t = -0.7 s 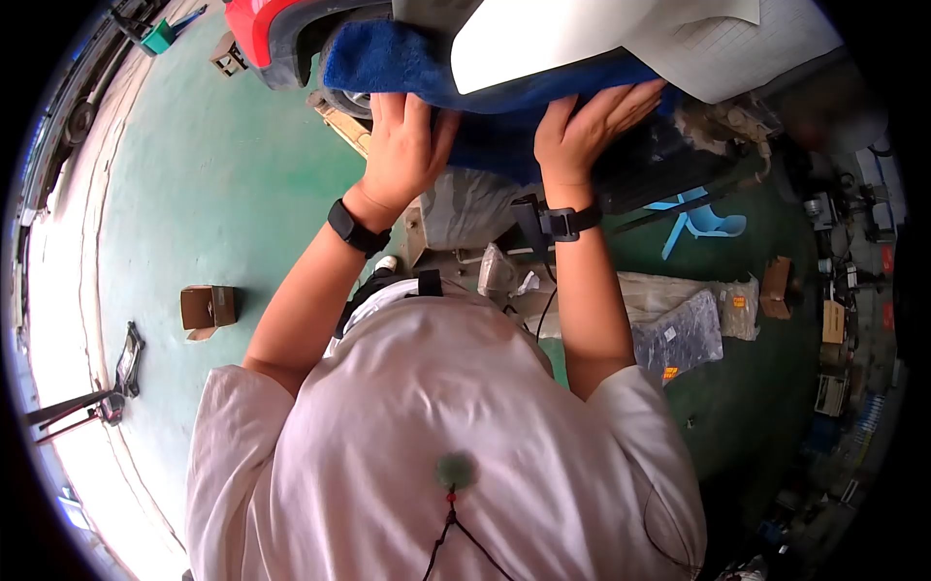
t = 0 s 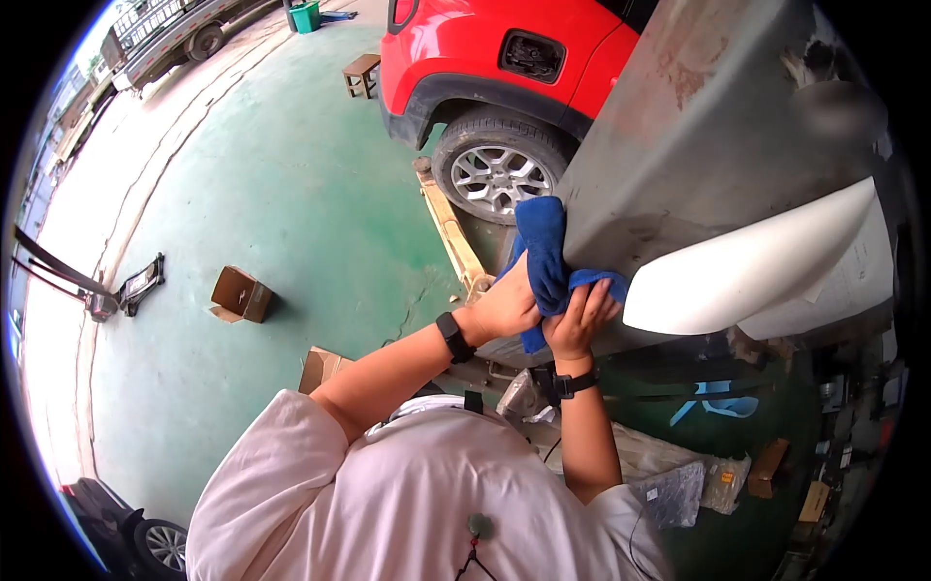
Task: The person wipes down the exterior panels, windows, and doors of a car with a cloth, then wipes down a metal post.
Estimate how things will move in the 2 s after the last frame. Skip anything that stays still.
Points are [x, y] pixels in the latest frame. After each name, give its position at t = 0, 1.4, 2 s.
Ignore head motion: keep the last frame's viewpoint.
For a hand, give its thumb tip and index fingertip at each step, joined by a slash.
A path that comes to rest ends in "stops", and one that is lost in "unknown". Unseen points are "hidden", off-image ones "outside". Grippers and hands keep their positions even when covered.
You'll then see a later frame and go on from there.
blue microfiber cloth: [550, 269] [410, 298] [278, 227]
left hand: [545, 299]/[564, 265] [384, 302]/[373, 303] [265, 234]/[260, 243]
right hand: [551, 301]/[577, 275] [422, 271]/[422, 263] [286, 222]/[301, 216]

